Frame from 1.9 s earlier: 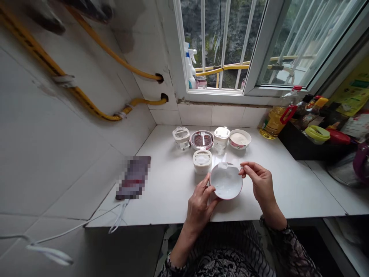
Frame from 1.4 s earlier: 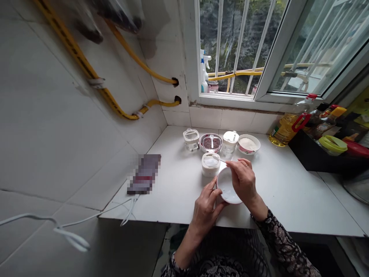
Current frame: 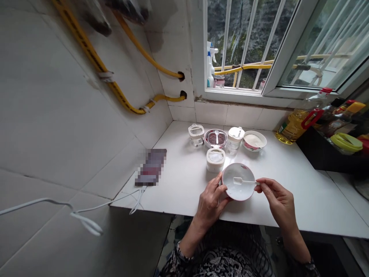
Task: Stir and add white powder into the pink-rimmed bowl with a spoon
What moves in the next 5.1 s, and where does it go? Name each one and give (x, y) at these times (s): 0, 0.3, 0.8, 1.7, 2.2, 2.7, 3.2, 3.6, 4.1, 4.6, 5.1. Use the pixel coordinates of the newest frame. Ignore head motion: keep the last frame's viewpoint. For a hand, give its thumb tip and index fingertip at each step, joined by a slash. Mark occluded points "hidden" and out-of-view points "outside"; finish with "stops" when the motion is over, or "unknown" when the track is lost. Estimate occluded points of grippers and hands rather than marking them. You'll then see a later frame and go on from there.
small white plastic spoon: (245, 182) (251, 189) (247, 189) (244, 187) (242, 181) (240, 162) (227, 153) (246, 179) (243, 199) (238, 200) (245, 199)
right hand: (260, 182)/(256, 181) (263, 192)/(257, 190) (258, 192)/(252, 191) (258, 186)/(254, 186) (255, 182)/(252, 182) (251, 160)/(247, 160) (238, 160)/(229, 157) (260, 183)/(255, 180) (257, 208)/(248, 201) (253, 210)/(243, 205) (258, 208)/(246, 202)

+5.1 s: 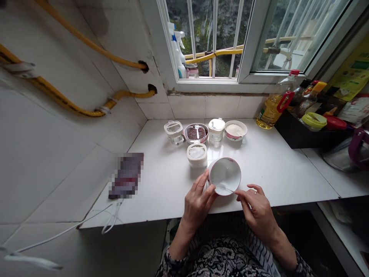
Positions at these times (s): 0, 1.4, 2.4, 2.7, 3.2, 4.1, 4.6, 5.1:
pink-rimmed white bowl: (225, 176) (225, 175) (225, 177) (225, 176) (225, 176) (225, 176) (222, 173) (216, 175)
small white plastic spoon: (229, 189) (239, 172) (226, 173) (227, 183) (234, 178) (231, 181) (229, 169) (205, 151)
right hand: (242, 195)/(230, 192) (250, 182)/(242, 180) (237, 182)/(224, 176) (244, 192)/(229, 188) (248, 186)/(237, 182) (243, 181)/(238, 182) (240, 170)/(236, 169) (217, 154)/(205, 152)

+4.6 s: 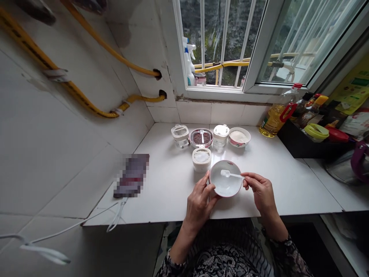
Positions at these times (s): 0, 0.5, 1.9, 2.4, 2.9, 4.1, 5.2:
small white plastic spoon: (232, 175) (210, 156) (228, 188) (231, 175) (209, 152) (230, 194) (232, 180)
right hand: (244, 176)/(240, 175) (222, 160)/(211, 157) (240, 185)/(235, 187) (243, 175)/(239, 174) (219, 155)/(210, 153) (242, 199)/(233, 197) (244, 182)/(240, 181)

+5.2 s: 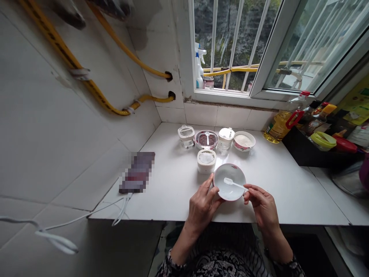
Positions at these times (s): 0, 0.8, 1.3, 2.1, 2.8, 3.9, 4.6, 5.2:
small white plastic spoon: (235, 184) (212, 156) (233, 169) (228, 191) (236, 176) (232, 195) (236, 181) (215, 157)
right hand: (248, 187)/(244, 185) (227, 164)/(215, 159) (244, 171)/(243, 171) (242, 192)/(231, 194) (247, 188)/(236, 182) (243, 196)/(238, 197) (250, 184)/(246, 183) (226, 163)/(217, 161)

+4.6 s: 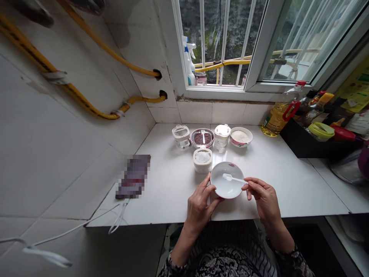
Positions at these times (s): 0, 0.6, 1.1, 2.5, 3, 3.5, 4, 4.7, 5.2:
pink-rimmed white bowl: (227, 180) (221, 181) (224, 179) (232, 184) stops
small white plastic spoon: (234, 178) (210, 156) (215, 154) (234, 199) (225, 196) (237, 184) (243, 186) (230, 190) (238, 202)
left hand: (218, 193)/(216, 188) (218, 193)/(216, 188) (218, 193)/(216, 187) (221, 196)/(219, 194) stops
right hand: (248, 181)/(244, 180) (222, 161)/(213, 159) (229, 161)/(223, 159) (247, 209)/(238, 205) (240, 205)/(233, 202) (249, 195)/(237, 189) (251, 195)/(242, 190) (243, 199)/(232, 197) (254, 207)/(244, 206)

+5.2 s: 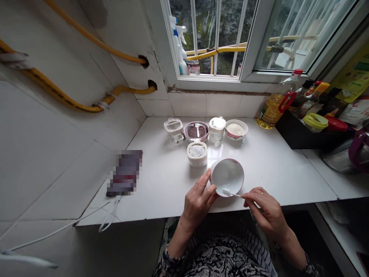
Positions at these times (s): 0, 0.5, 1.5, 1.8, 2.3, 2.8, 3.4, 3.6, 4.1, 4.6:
pink-rimmed white bowl: (227, 177) (227, 177) (228, 178) (223, 174) (221, 173) (216, 175) (221, 173) stops
small white plastic spoon: (233, 194) (234, 187) (227, 184) (230, 177) (216, 146) (203, 149) (223, 164) (222, 178) stops
left hand: (216, 189)/(216, 188) (216, 189)/(216, 189) (218, 190)/(216, 188) (216, 188)/(213, 183) (213, 186)/(211, 182) (214, 187)/(211, 181) (213, 187)/(211, 181) (213, 188)/(210, 177) (200, 173)/(205, 162) (204, 164)/(205, 150)
right hand: (249, 198)/(239, 198) (249, 192)/(240, 190) (238, 188)/(235, 189) (243, 182)/(240, 182) (227, 150)/(225, 149) (215, 156)/(205, 155) (234, 166)/(231, 165) (232, 177)/(229, 179) (246, 176)/(241, 174) (248, 174)/(244, 172)

